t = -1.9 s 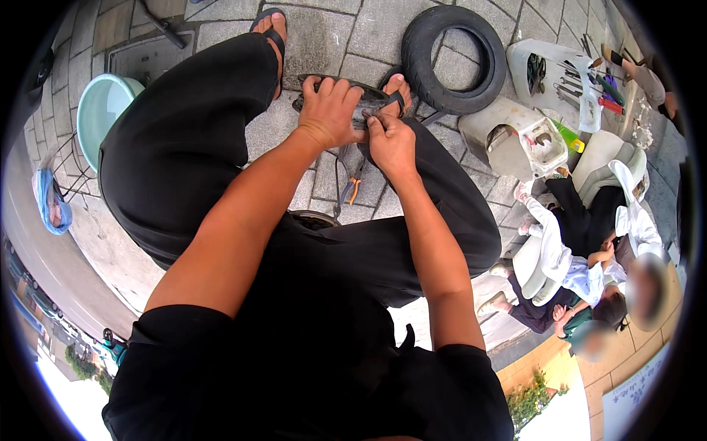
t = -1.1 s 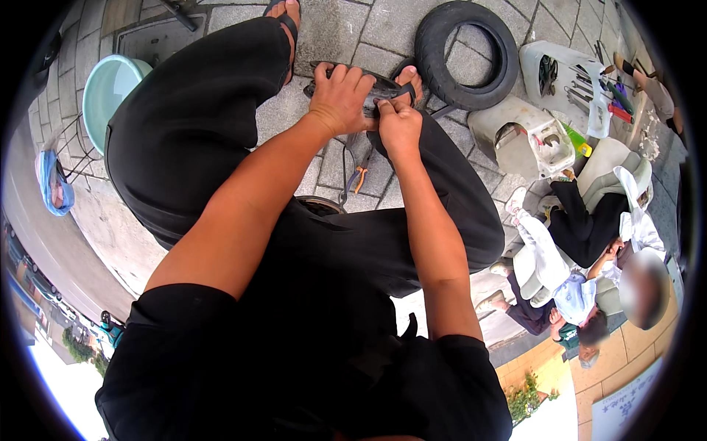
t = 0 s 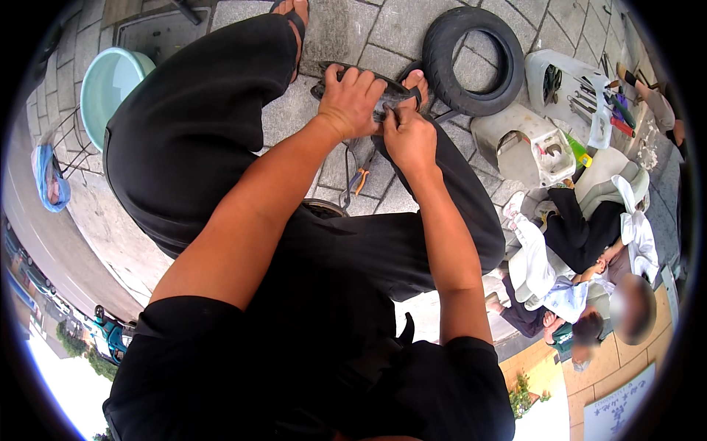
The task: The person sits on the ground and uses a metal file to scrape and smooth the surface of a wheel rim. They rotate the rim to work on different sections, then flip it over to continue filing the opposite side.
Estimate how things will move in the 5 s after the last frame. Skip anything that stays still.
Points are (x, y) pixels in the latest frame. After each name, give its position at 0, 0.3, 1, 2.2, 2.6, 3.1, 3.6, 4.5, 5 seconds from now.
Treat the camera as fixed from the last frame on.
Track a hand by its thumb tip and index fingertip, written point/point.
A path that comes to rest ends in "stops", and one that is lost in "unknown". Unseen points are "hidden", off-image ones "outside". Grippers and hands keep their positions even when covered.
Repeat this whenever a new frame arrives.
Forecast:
left hand: (381, 111)/(383, 86) (379, 114)/(382, 89) (380, 112)/(384, 87) (386, 120)/(385, 86) (384, 122)/(383, 88) (382, 123)/(382, 87) (383, 127)/(380, 86) (383, 127)/(381, 87) (382, 115)/(383, 87)

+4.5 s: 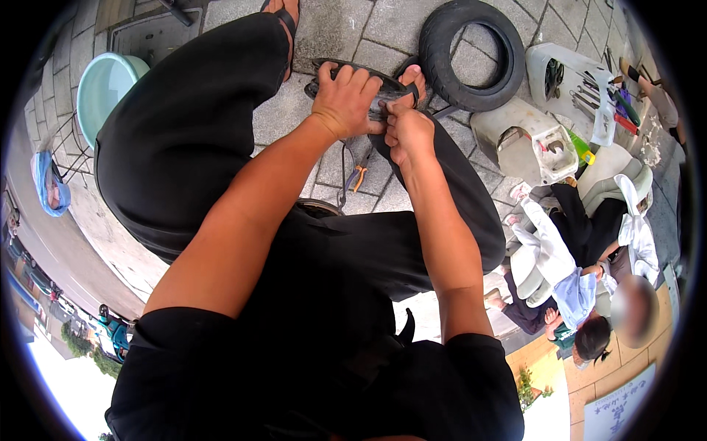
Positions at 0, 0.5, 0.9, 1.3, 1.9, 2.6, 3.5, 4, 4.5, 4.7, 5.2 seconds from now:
black and silver wheel rim: (363, 90) (365, 90) (365, 89) (365, 89) (365, 89) (364, 90) hidden hidden outside outside outside
left hand: (380, 124)/(378, 83) (379, 111)/(380, 83) (377, 111)/(379, 84) (378, 112)/(380, 85) (383, 116)/(381, 82) (378, 117)/(381, 77) (509, 196)/(501, 25) unknown
right hand: (392, 103)/(388, 109) (385, 109)/(393, 111) (387, 113)/(393, 115) (386, 107)/(394, 116) (391, 104)/(395, 119) (424, 106)/(418, 117) unknown

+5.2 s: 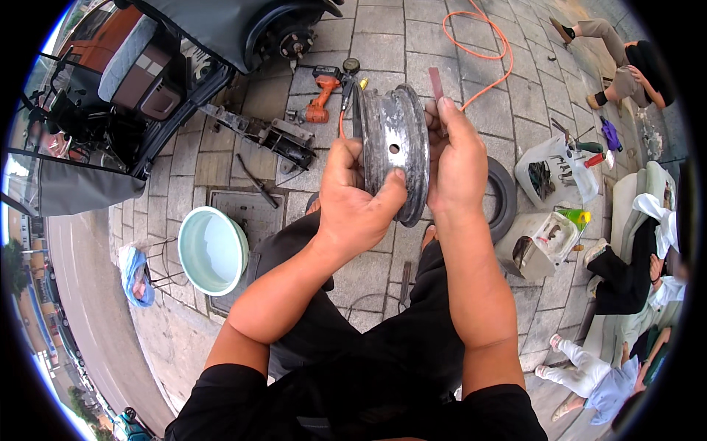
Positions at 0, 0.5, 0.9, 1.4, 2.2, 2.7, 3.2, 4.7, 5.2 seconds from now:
black and silver wheel rim: (390, 152) (396, 118) (389, 115) (387, 123) (386, 157) (380, 154) (343, 127) (367, 131) (377, 130)
small reddish file: (436, 87) (466, 80) (461, 82) (448, 80) (423, 77) (423, 82) (392, 117) (384, 147) hidden
left hand: (402, 174)/(376, 151) (401, 180)/(377, 161) (400, 185)/(374, 168) (397, 178)/(365, 162) (372, 148)/(360, 131) (373, 134)/(364, 130) (323, 109)/(324, 125) (344, 112)/(330, 133) (357, 117)/(337, 130)
right hand: (449, 102)/(427, 106) (482, 102)/(448, 100) (479, 104)/(447, 106) (464, 100)/(437, 100) (439, 94)/(422, 95) (437, 96)/(420, 97) (406, 129)/(398, 136) (391, 149)/(377, 154) (391, 153)/(388, 167)

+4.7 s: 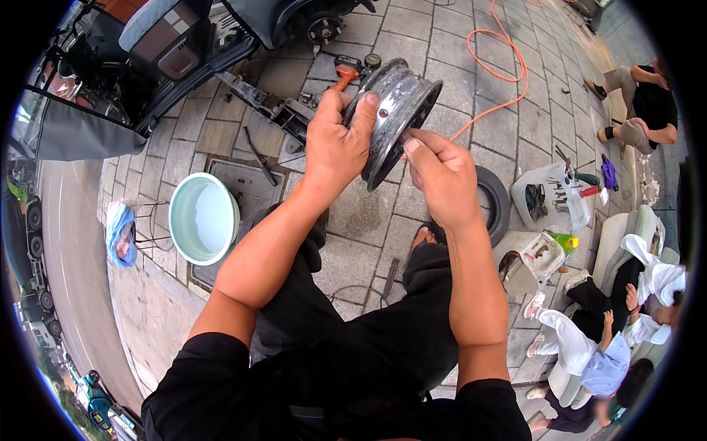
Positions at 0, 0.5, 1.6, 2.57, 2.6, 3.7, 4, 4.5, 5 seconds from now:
black and silver wheel rim: (392, 119) (402, 119) (407, 126) (414, 135) (414, 129) (415, 136) (412, 134) (409, 131) (406, 140)
small reddish file: (405, 137) hidden hidden (429, 145) (429, 146) hidden hidden (421, 149) (421, 148)
left hand: (375, 97)/(356, 115) (386, 103)/(363, 113) (395, 104)/(371, 110) (402, 114)/(375, 118) (401, 112)/(374, 117) (405, 116)/(377, 123) (404, 115)/(377, 119) (399, 110)/(376, 111) (400, 110)/(373, 120)
right hand: (412, 140)/(397, 141) (413, 142)/(407, 155) (413, 151)/(402, 147) (427, 147)/(414, 148) (432, 148)/(419, 149) (426, 143)/(416, 149) (423, 145)/(413, 149) (423, 152)/(414, 154) (418, 149)/(410, 149)

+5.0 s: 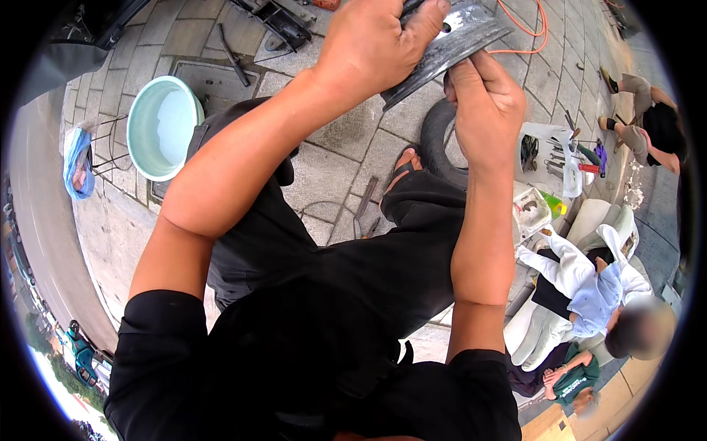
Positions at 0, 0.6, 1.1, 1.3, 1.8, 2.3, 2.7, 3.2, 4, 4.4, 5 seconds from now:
small reddish file: (458, 58) (459, 56) (463, 60) (465, 61) (466, 58) (466, 55) hidden hidden (465, 54) (475, 66) (549, 60)
left hand: (445, 6)/(404, 9) outside (439, 16)/(401, 18) (441, 5)/(398, 10) (440, 11)/(403, 14) outside/(398, 3) outside/(398, 4) (439, 10)/(399, 18) outside/(395, 2) (449, 12)/(410, 16) outside
right hand: (453, 58)/(441, 55) (464, 67)/(451, 66) (459, 61)/(446, 59) (479, 67)/(459, 61) (477, 51)/(453, 44) (483, 67)/(472, 78) (471, 61)/(450, 53) (453, 62)/(443, 53) (476, 65)/(457, 62) (489, 63)/(473, 61) (553, 82)/(539, 64)

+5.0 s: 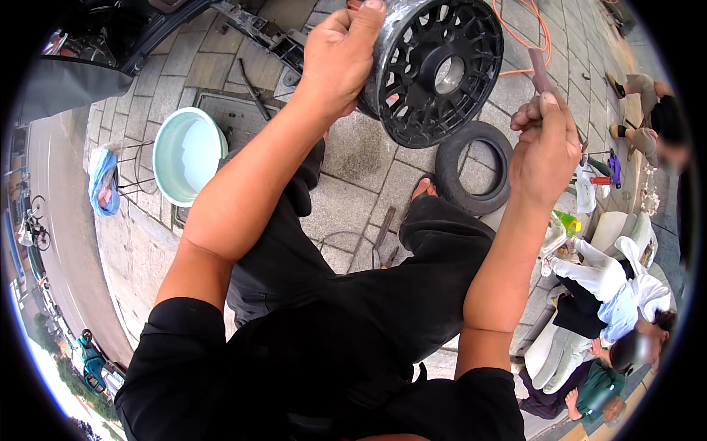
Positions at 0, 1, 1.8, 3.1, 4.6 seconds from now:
black and silver wheel rim: (433, 68) (423, 81) (409, 23) outside outside
small reddish file: (541, 75) (526, 31) (575, 73) (410, 51) (410, 51)
left hand: (375, 1)/(386, 25) outside/(374, 5) (329, 14)/outside (328, 5)/outside (371, 4)/outside
right hand: (546, 97)/(532, 81) (535, 57)/(522, 46) (590, 110)/(589, 87) (419, 81)/(428, 61) (411, 60)/(411, 52)

